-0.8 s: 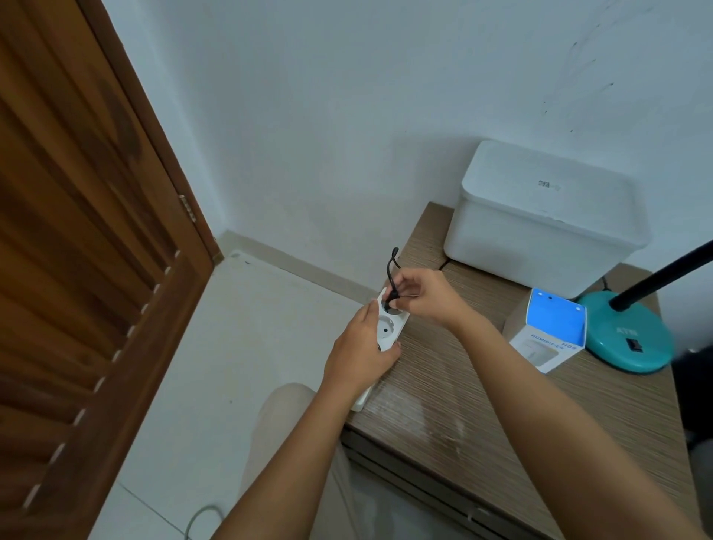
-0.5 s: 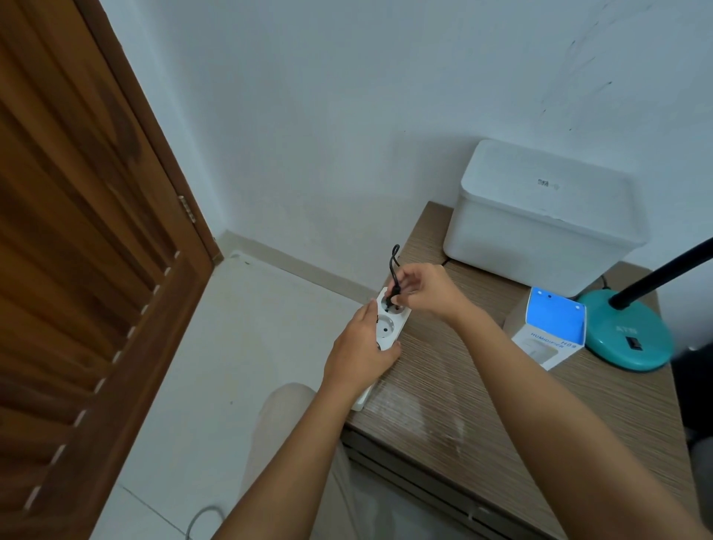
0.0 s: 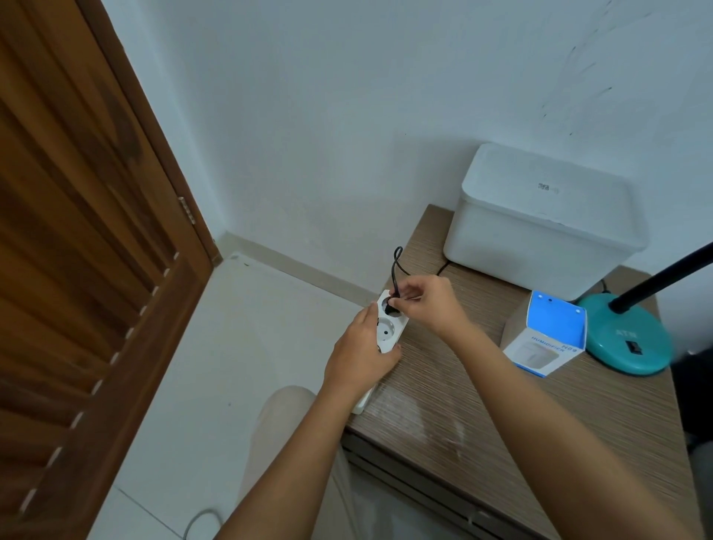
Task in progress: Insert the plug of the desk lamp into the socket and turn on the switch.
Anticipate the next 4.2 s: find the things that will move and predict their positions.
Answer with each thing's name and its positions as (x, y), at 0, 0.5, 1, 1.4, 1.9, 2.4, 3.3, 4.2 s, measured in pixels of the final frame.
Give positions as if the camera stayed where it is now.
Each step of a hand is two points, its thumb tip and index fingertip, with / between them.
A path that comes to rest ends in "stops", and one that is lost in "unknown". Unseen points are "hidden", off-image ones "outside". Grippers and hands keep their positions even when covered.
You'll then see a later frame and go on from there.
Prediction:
left hand: (398, 343)/(384, 305) (400, 343)/(385, 305) (402, 344)/(382, 302) (404, 332)/(389, 316) (644, 285)/(603, 274) (632, 345)/(576, 311) stops
right hand: (391, 303)/(391, 299) (392, 307)/(390, 301) (393, 308)/(389, 299) (409, 293)/(406, 292) (656, 319)/(652, 316) (644, 341)/(669, 337) (644, 343)/(676, 330) (642, 349)/(682, 340)

